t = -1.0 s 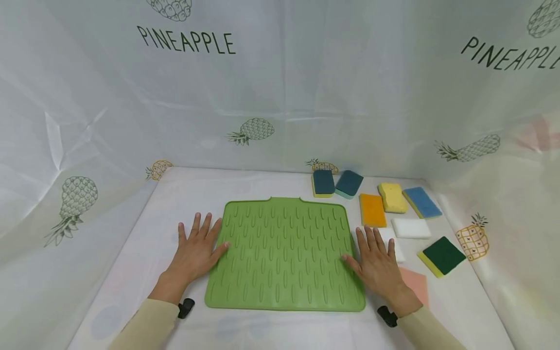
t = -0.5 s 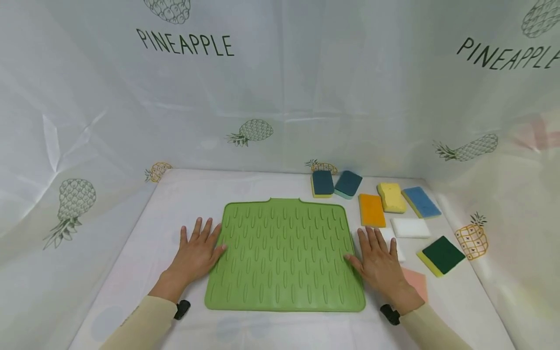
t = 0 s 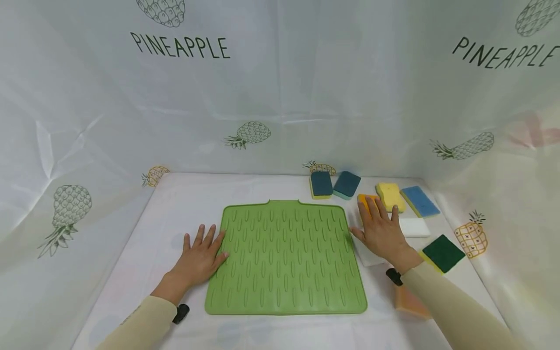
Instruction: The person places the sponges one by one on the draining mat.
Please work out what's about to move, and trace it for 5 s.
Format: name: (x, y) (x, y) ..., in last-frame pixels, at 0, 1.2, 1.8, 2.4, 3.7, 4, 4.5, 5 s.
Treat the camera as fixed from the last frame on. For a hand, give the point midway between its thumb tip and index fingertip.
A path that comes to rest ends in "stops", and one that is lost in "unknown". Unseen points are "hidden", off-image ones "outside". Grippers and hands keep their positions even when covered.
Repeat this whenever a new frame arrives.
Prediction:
dark blue and yellow sponge: (321, 184) (320, 184) (323, 185) (321, 185) (332, 217) stops
right hand: (359, 218) (328, 185) (328, 183) (327, 186) (336, 219) stops

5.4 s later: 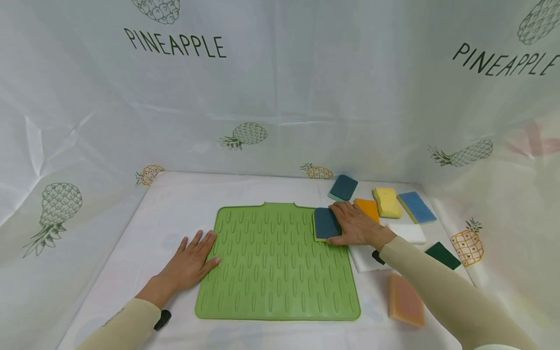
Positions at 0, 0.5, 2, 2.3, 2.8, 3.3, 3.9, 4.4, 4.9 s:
dark blue and mint sponge: (343, 189) (343, 189) (342, 189) (341, 189) (340, 185) (329, 186) (306, 200) (299, 221) (300, 222)
right hand: (330, 225) (349, 189) (354, 190) (351, 192) (349, 188) (339, 190) (313, 202) (303, 221) (306, 224)

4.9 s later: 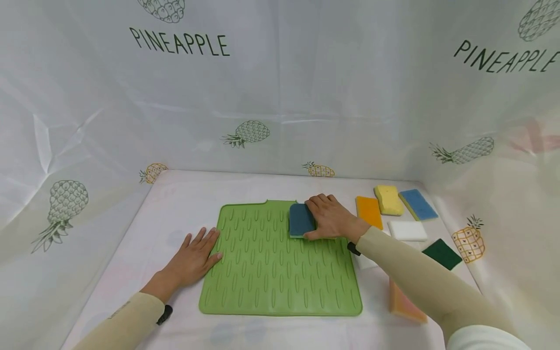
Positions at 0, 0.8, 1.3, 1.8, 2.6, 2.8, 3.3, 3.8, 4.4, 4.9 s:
right hand: (308, 221) (309, 221) (309, 221) (309, 222) (309, 221) (311, 217) (340, 203) (378, 211) stops

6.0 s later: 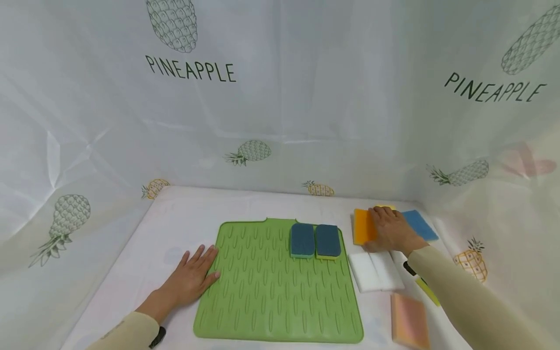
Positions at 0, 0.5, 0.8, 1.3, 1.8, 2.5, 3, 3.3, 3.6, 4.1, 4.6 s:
orange sponge: (366, 227) (363, 223) (350, 207) (304, 213) (282, 229) (272, 243) (274, 245) stops
right hand: (371, 230) (369, 225) (356, 211) (309, 216) (285, 229) (274, 246) (275, 243) (277, 239) (275, 247) (276, 245) (278, 242)

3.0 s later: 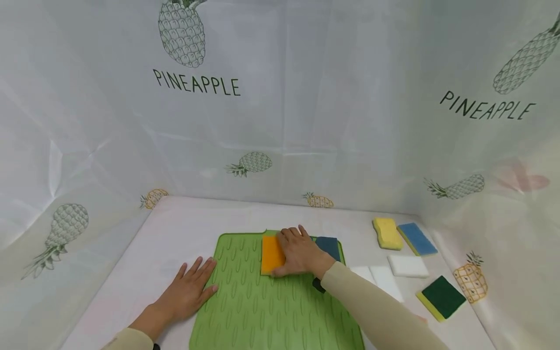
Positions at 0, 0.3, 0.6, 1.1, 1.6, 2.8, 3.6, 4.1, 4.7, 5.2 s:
yellow contoured sponge: (388, 233) (388, 233) (388, 233) (388, 233) (388, 233) (388, 233) (397, 231) (397, 234) (382, 223) (352, 221)
right hand: (275, 254) (277, 250) (274, 258) (276, 256) (278, 253) (399, 230) (399, 232) (401, 237) (388, 227) (358, 223)

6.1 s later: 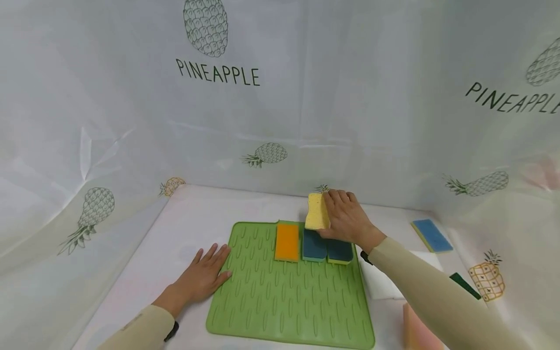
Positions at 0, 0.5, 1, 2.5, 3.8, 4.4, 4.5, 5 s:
yellow contoured sponge: (318, 212) (286, 220) (259, 231) (262, 241) stops
right hand: (323, 213) (289, 222) (263, 235) (266, 244) (268, 242) (292, 234) (303, 231) (382, 216)

